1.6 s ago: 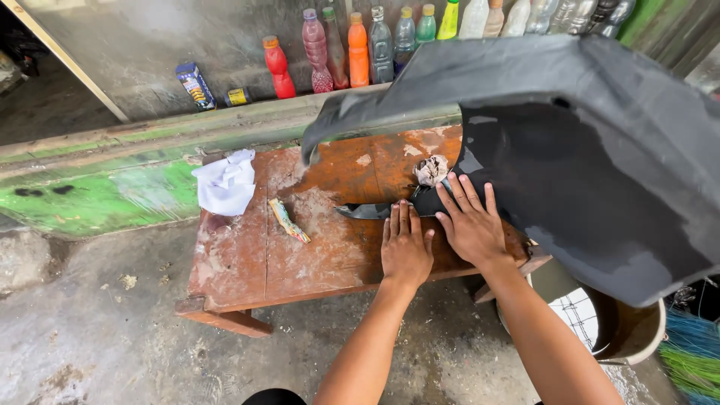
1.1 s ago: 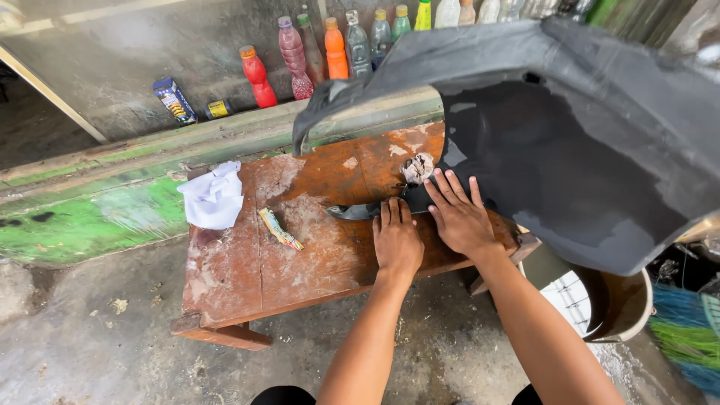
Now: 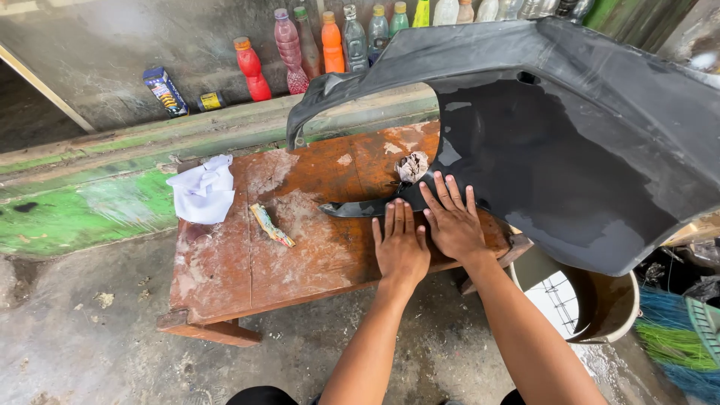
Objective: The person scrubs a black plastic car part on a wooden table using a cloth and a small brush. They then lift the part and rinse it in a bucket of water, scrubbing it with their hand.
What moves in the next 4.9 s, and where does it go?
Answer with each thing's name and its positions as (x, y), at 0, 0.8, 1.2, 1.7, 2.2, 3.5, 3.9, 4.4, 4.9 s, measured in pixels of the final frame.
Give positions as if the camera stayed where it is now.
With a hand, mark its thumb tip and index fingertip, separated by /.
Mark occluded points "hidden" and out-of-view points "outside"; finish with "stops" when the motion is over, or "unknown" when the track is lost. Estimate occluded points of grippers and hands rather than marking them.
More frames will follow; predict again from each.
left hand: (423, 227)/(406, 205) (412, 224)/(391, 204) (430, 217)/(408, 196) (410, 223)/(404, 198) (411, 224)/(406, 195) (423, 224)/(411, 202) (411, 220)/(397, 199) (396, 232)/(380, 211) (374, 228)/(360, 206)

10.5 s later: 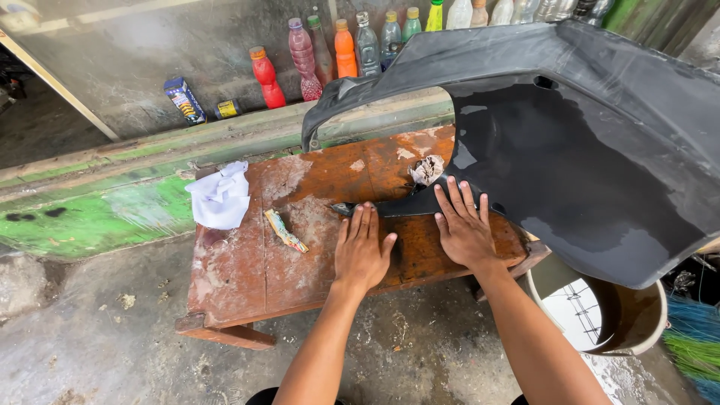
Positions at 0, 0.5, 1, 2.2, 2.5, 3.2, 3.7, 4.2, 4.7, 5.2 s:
left hand: (394, 233)/(372, 212) (391, 232)/(370, 212) (387, 233)/(368, 215) (389, 225)/(371, 205) (393, 227)/(372, 207) (398, 236)/(374, 212) (399, 227)/(381, 207) (412, 227)/(397, 204) (425, 222)/(410, 201) (413, 224)/(400, 203)

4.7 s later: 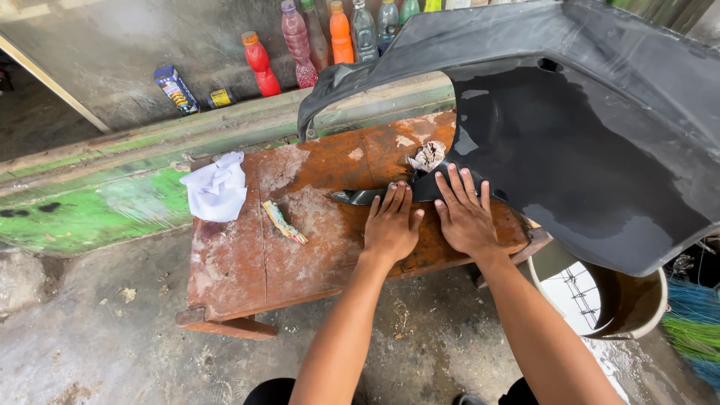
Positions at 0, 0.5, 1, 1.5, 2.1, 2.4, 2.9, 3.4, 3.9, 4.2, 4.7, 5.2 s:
black plastic vehicle panel: (550, 123) (553, 121) (553, 125) (553, 128) (554, 129) (555, 127) (553, 127) (552, 129) (552, 128) (556, 135) (561, 125) (572, 130)
left hand: (423, 211)/(407, 190) (411, 214)/(397, 193) (407, 215)/(387, 198) (406, 222)/(385, 201) (413, 220)/(393, 199) (434, 208)/(420, 186) (429, 213)/(416, 191) (395, 215)/(385, 194) (344, 206)/(331, 204) (342, 200)/(341, 197) (342, 193)/(340, 196) (343, 194)/(339, 196)
right hand: (440, 202)/(439, 175) (441, 202)/(439, 174) (441, 202)/(439, 175) (442, 203)/(439, 175) (444, 204)/(439, 177) (443, 204)/(438, 176) (443, 203)/(438, 175) (444, 203)/(438, 175) (442, 203)/(438, 175) (430, 202)/(436, 176) (385, 216)/(398, 189) (357, 228)/(355, 199)

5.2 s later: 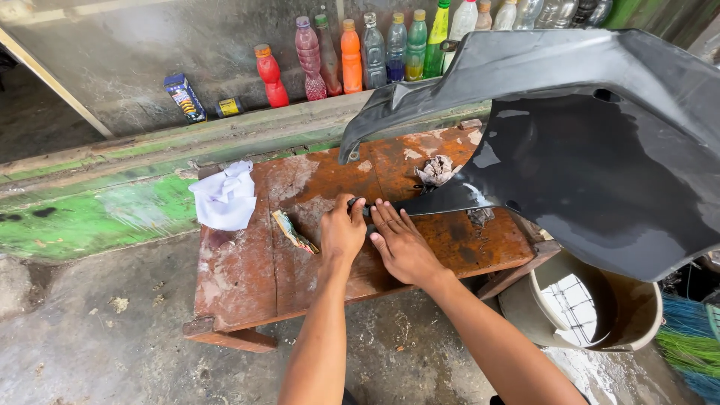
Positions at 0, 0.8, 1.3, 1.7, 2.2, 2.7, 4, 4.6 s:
black plastic vehicle panel: (591, 146) (590, 129) (594, 122) (603, 130) (626, 136) (681, 141) outside (688, 214)
left hand: (360, 202)/(356, 204) (363, 198)/(359, 200) (366, 194)/(362, 193) (362, 194)/(359, 186) (413, 190)/(381, 166) (610, 247)/(554, 220) (574, 177)/(536, 160) (577, 190)/(556, 183)
right hand: (374, 236)/(372, 207) (461, 219)/(458, 192) (566, 219)/(577, 202) (645, 208)/outside (682, 222)/(697, 234) (676, 245)/(673, 249) outside outside

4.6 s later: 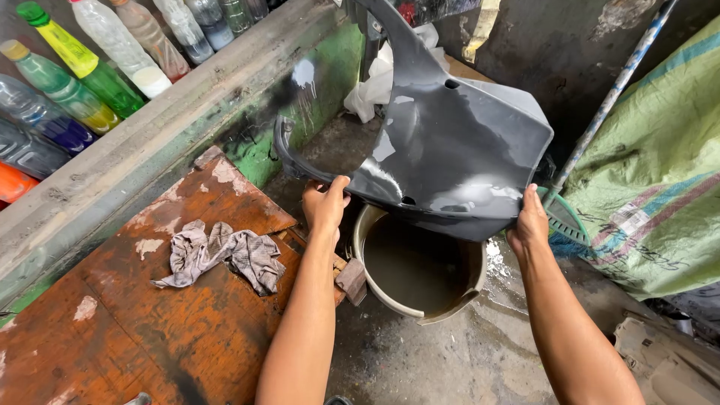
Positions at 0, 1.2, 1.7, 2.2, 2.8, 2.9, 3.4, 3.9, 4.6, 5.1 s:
black plastic vehicle panel: (450, 146) (444, 126) (437, 126) (444, 131) (446, 133) (444, 130) (443, 133) (441, 133) (439, 141) (446, 145)
left hand: (351, 180)/(335, 177) (385, 212)/(357, 168) (389, 211)/(359, 176) (391, 212)/(362, 175) (391, 213)/(363, 175) (391, 213)/(362, 174) (390, 211)/(361, 175) (390, 212)/(360, 176) (393, 215)/(362, 183) (394, 216)/(367, 182)
right hand: (536, 184)/(527, 181) (529, 186)/(521, 181) (477, 227)/(468, 231) (447, 261)/(437, 263) (418, 189)/(415, 182) (436, 188)/(435, 178) (418, 200)/(438, 176) (496, 182)/(517, 161) (409, 246)/(406, 241) (436, 220)/(428, 221)

